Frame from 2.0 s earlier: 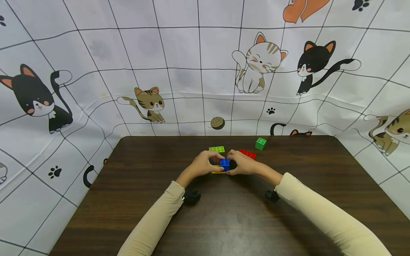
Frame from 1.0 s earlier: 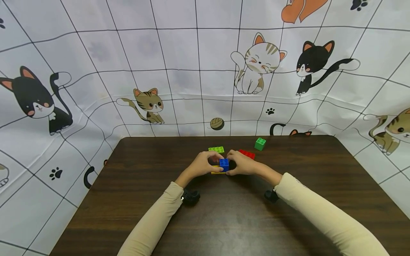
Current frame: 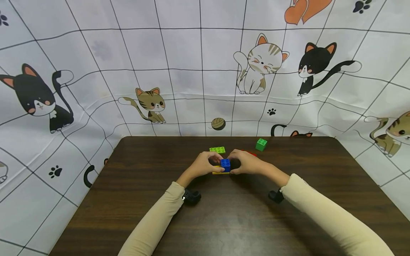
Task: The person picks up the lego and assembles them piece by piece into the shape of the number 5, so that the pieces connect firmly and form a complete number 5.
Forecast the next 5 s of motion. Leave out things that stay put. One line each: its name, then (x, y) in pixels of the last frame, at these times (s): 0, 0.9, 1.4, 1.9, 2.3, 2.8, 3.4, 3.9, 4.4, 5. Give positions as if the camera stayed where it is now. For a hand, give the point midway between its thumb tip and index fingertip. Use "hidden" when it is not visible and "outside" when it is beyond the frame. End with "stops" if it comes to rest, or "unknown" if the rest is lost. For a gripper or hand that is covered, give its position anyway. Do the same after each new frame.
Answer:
red long lego brick: (252, 154) (252, 154) (248, 156) (248, 156) (248, 156) (246, 157) (241, 152) (238, 142) (229, 145) (223, 152)
right hand: (226, 166) (247, 157) (251, 159) (251, 160) (252, 159) (250, 160) (245, 156) (241, 148) (233, 151) (227, 157)

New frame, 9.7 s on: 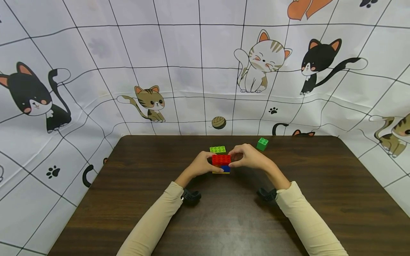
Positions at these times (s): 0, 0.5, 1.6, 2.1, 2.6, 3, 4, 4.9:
right hand: (225, 162) (225, 162) (226, 162) (225, 162) (225, 162) (226, 162) (227, 163) (236, 144)

